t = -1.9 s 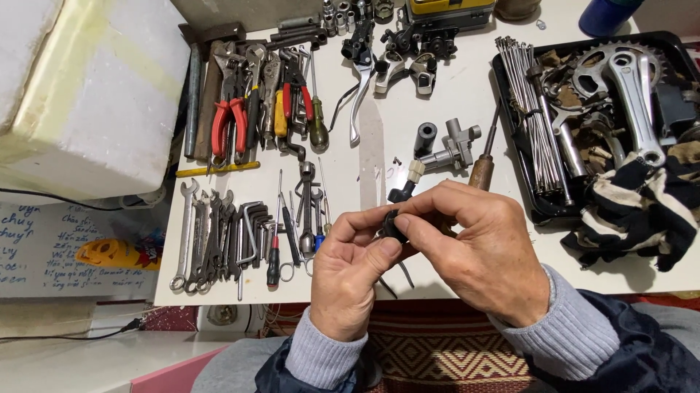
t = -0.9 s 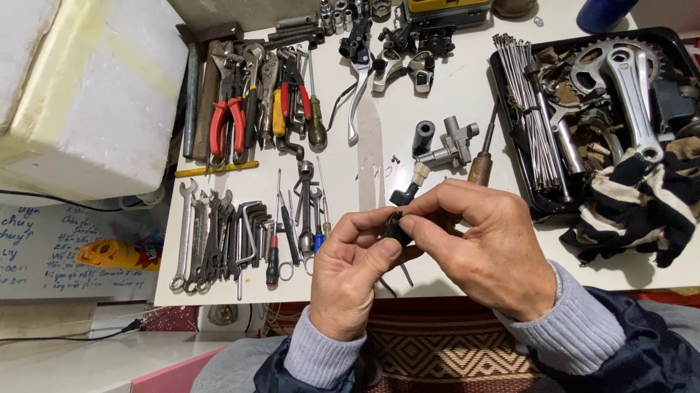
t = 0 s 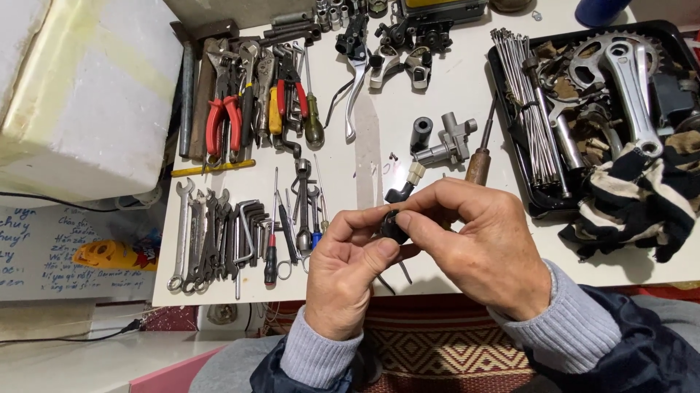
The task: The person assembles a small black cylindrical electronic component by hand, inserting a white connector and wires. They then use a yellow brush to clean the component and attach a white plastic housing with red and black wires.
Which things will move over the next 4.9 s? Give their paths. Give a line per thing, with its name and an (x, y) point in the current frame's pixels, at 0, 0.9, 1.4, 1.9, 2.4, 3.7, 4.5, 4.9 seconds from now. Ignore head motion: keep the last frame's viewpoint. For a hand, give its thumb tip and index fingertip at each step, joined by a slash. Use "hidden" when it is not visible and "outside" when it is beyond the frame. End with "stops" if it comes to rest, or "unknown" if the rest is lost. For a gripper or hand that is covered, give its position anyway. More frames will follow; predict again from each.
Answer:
left hand: (390, 246)/(386, 214) (393, 247)/(387, 216) (394, 251)/(394, 220) (393, 249)/(392, 218) (381, 239)/(387, 210) (367, 230)/(375, 195) (374, 235)/(376, 201) (375, 238)/(380, 207)
right hand: (408, 222)/(401, 219) (407, 225)/(401, 222) (413, 228)/(407, 226) (409, 228)/(406, 227) (411, 227)/(410, 226) (407, 234)/(402, 234) (410, 233)/(406, 236) (407, 222)/(403, 218)

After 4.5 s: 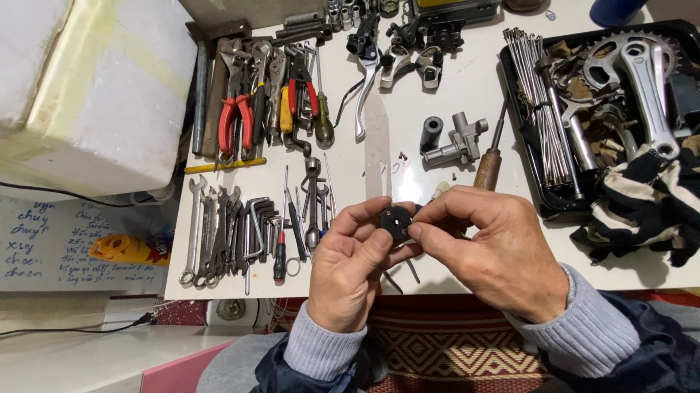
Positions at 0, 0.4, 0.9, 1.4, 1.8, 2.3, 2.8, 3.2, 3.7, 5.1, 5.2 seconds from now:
black round switch component with wires and white connector: (396, 222) (398, 223) (399, 225) (398, 226) (399, 228) (407, 230) (405, 226) (368, 210) (370, 201) (693, 177) (690, 178)
black and cream striped cloth: (645, 204) (645, 204) (645, 204) (645, 204) (645, 204) (645, 204) (645, 204) (645, 204) (645, 204) outside outside
left hand: (384, 235)/(386, 200) (385, 237)/(390, 207) (391, 241)/(394, 210) (394, 244)/(393, 213) (398, 247)/(396, 216) (400, 249)/(403, 219) (402, 246)/(401, 215) (378, 237)/(359, 198) (385, 225)/(371, 185) (682, 180)/(675, 157) (677, 181)/(672, 158)
right hand: (421, 233)/(416, 235) (418, 222)/(413, 218) (415, 222)/(411, 219) (412, 227)/(408, 222) (414, 228)/(407, 223) (423, 227)/(423, 227) (417, 227)/(414, 227) (517, 168)/(516, 168) (515, 199)/(511, 192) outside outside

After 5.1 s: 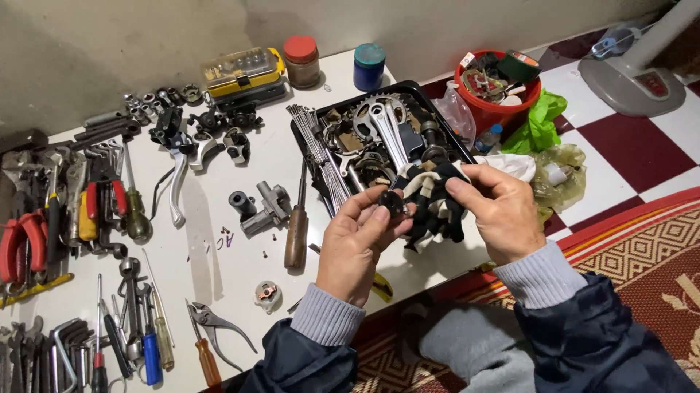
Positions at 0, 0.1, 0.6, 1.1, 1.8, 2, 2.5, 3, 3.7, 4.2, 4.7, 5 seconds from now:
black and cream striped cloth: (435, 199) (438, 198) (434, 187) (423, 192) (421, 193) (420, 196) (420, 202) (424, 205) (416, 205) (412, 206) (414, 214) (411, 215)
left hand: (381, 208)/(382, 191) (382, 209)/(384, 191) (383, 204)/(383, 187) (388, 207)/(387, 189) (391, 206)/(393, 194) (391, 207)/(392, 193) (399, 211)/(399, 194) (384, 207)/(385, 187) (378, 207)/(379, 188) (377, 210)/(378, 193) (371, 209)/(373, 193) (368, 209)/(372, 193)
right hand: (450, 182)/(452, 171) (451, 174)/(454, 166) (407, 208)/(394, 199) (412, 208)/(401, 194) (410, 210)/(404, 207) (410, 201)/(405, 196) (415, 194)/(411, 187) (431, 195)/(427, 187) (422, 197)/(420, 189) (403, 205)/(397, 202) (414, 198)/(409, 189) (415, 199)/(411, 191)

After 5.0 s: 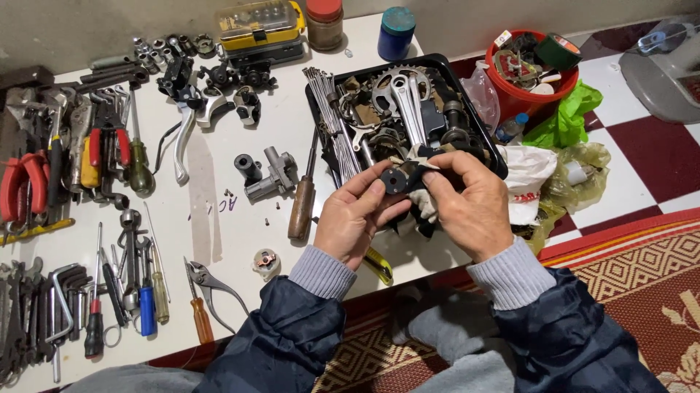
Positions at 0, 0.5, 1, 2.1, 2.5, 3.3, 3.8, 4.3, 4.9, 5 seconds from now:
black round switch component with wires and white connector: (394, 180) (391, 181) (397, 185) (379, 187) (372, 187) (368, 187) (365, 185) (368, 176) stops
black and cream striped cloth: (424, 192) (421, 188) (422, 182) (410, 199) (412, 201) (403, 203) (376, 244) stops
yellow utility knife: (377, 265) (377, 265) (377, 265) (377, 265) (377, 265) (377, 265) (377, 265) (372, 257) (366, 247) (372, 250)
left hand: (378, 181)/(384, 166) (378, 186)/(381, 167) (387, 192)/(388, 175) (367, 191)/(373, 177) (361, 191)/(368, 170) (354, 188)/(361, 171) (349, 184)/(360, 168) (351, 176)/(359, 156) stops
right hand: (430, 176)/(426, 167) (407, 190)/(398, 183) (410, 185)/(403, 179) (413, 197)/(414, 192) (427, 191)/(426, 182) (402, 212)/(416, 186) (367, 254)/(378, 238) (360, 256)/(366, 249) (364, 265)/(373, 247) (372, 274)/(366, 244)

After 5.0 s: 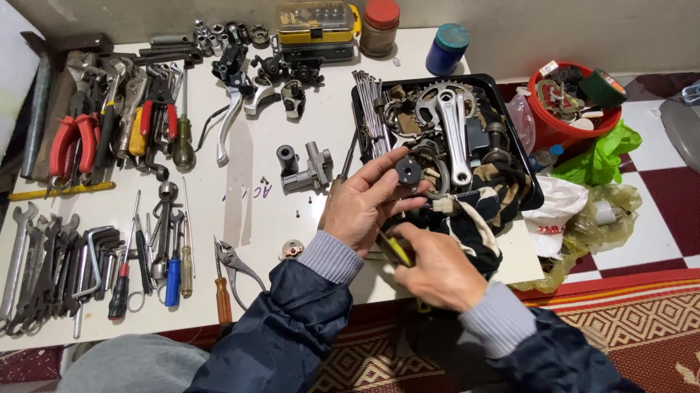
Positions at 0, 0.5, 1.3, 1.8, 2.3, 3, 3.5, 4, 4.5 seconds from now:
black round switch component with wires and white connector: (408, 171) (402, 168) (420, 188) (422, 196) stops
yellow utility knife: (397, 250) (459, 271) (453, 214) stops
left hand: (394, 172)/(402, 152) (385, 169)/(393, 149) (409, 199)/(418, 167) (414, 209)/(422, 175) stops
right hand: (396, 272)/(392, 243) (450, 258)/(422, 233) (447, 219)/(438, 185) (440, 211)/(437, 189) (441, 214)/(437, 191) (440, 215)/(436, 192) (442, 215)/(437, 194) stops

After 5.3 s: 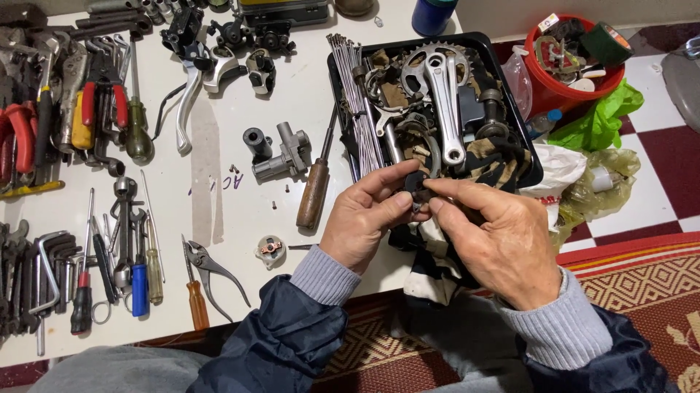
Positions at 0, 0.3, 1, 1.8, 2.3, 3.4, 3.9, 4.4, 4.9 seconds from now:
black round switch component with wires and white connector: (416, 186) (415, 185) (416, 186) (415, 187) (414, 186) (405, 184) stops
yellow utility knife: (448, 206) (448, 206) (448, 207) (448, 206) (447, 205) (452, 214) (449, 214) (457, 279) (456, 279)
left hand: (408, 201)/(415, 164) (408, 201)/(414, 165) (407, 202)/(413, 166) (407, 201)/(413, 166) (407, 201)/(412, 166) (394, 201)/(398, 159) (396, 210)/(392, 168) (399, 209)/(388, 168) (398, 204)/(391, 172)
right hand: (440, 209)/(435, 186) (440, 209)/(434, 186) (440, 210)/(433, 188) (441, 210)/(435, 188) (440, 211)/(434, 188) (442, 223)/(423, 199) (432, 224)/(422, 200) (430, 227)/(422, 213) (424, 225)/(419, 183)

